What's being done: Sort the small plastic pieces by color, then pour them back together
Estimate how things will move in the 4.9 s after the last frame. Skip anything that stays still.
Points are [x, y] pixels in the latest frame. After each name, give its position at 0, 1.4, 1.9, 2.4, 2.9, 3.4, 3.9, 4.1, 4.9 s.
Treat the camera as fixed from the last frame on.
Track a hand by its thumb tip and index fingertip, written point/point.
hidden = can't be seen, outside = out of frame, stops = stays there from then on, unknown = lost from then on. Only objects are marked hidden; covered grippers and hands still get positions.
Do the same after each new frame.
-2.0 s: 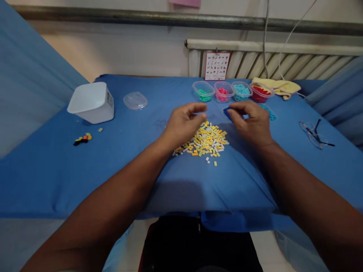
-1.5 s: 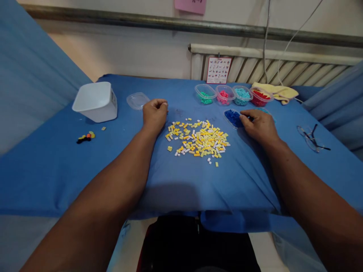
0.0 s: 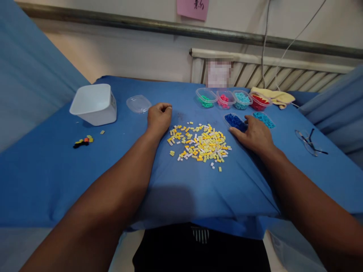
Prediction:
clear plastic lid: [138, 104] [138, 104] [141, 105] [182, 91] [227, 121] [237, 124] stops
lid of dark blue pieces: [235, 122] [251, 121] [248, 121] [258, 121] stops
lid of teal pieces: [264, 119] [264, 119] [264, 119] [264, 119] [264, 119] [264, 119] [275, 118] [274, 117] [275, 120]
left hand: [170, 110]/[172, 109] [167, 110]/[171, 109] [143, 113]/[146, 112] [179, 105]/[181, 105] [214, 129]/[215, 128] [207, 126]/[208, 125] [204, 125]/[205, 124] [202, 125]/[203, 123] [192, 119]/[195, 118]
right hand: [231, 129]/[244, 118] [247, 123]/[260, 118] [243, 126]/[243, 122] [239, 123]/[238, 120] [237, 120]/[236, 118] [271, 119]/[276, 113] [266, 122]/[280, 119] [260, 118]/[272, 109] [231, 131]/[232, 116]

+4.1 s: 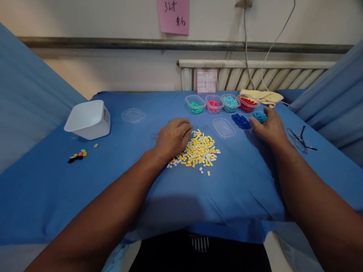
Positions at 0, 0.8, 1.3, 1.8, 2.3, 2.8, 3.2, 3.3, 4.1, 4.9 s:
pile of yellow and white pieces: [198, 150] [198, 150] [192, 148] [199, 150] [198, 150] [186, 150] [186, 148] [186, 148] [190, 150] [190, 150]
left hand: [190, 131]/[192, 129] [181, 126]/[184, 125] [212, 163]/[213, 141] [195, 142]/[191, 128] [195, 142]/[191, 127] [153, 113]/[161, 121] [156, 115]/[163, 123] [158, 115]/[164, 126] [161, 120]/[166, 125] [165, 124]/[167, 127]
right hand: [250, 119]/[261, 109] [221, 134]/[221, 120] [221, 133]/[220, 127] [216, 145]/[213, 145] [211, 147]/[207, 146] [200, 168]/[188, 153] [194, 193]/[177, 163] [192, 194]/[175, 165] [207, 139]/[198, 131] [212, 141]/[207, 142]

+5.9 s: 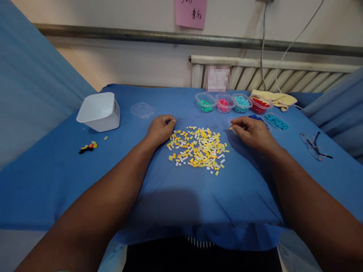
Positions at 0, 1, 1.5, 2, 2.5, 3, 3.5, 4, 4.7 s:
right hand: [233, 127]/[230, 123] [222, 144]/[219, 147] [220, 146]/[217, 146] [233, 131]/[231, 132] [225, 140]/[222, 141] [224, 144]/[223, 144] [224, 141]/[223, 142] [245, 123]/[243, 121] [229, 129]/[224, 127]

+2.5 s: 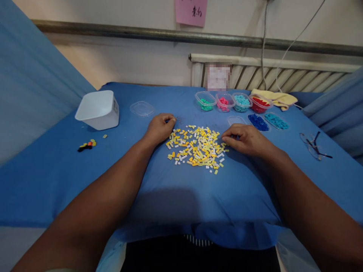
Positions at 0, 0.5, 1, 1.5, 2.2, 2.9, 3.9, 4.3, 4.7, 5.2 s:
right hand: [225, 139]/[222, 140] [223, 143]/[222, 144] [223, 140]/[223, 141] [245, 123]/[243, 120] [229, 128]/[224, 126] [219, 138]/[215, 136] [221, 143]/[215, 145] [225, 143]/[217, 140] [221, 141]/[216, 139] [227, 135]/[222, 129]

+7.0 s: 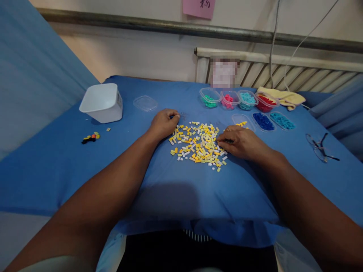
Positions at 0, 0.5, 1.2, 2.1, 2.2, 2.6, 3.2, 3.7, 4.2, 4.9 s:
right hand: [219, 143]/[216, 144] [216, 139]/[213, 141] [217, 139]/[216, 144] [246, 118]/[244, 115] [242, 118]/[240, 115] [213, 130]/[206, 128] [215, 131]/[209, 131] [217, 132]/[213, 132] [222, 123]/[222, 124] [220, 130]/[216, 131]

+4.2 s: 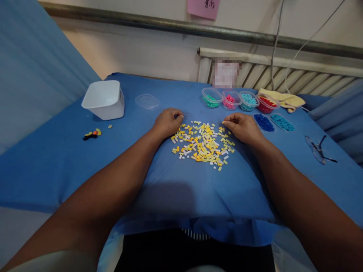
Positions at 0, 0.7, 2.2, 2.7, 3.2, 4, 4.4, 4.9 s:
right hand: [223, 123]/[223, 124] [221, 130]/[217, 131] [252, 116]/[251, 112] [244, 121]/[248, 115] [238, 126]/[238, 115] [217, 147]/[214, 149] [224, 153]/[216, 155] [222, 155]/[217, 158]

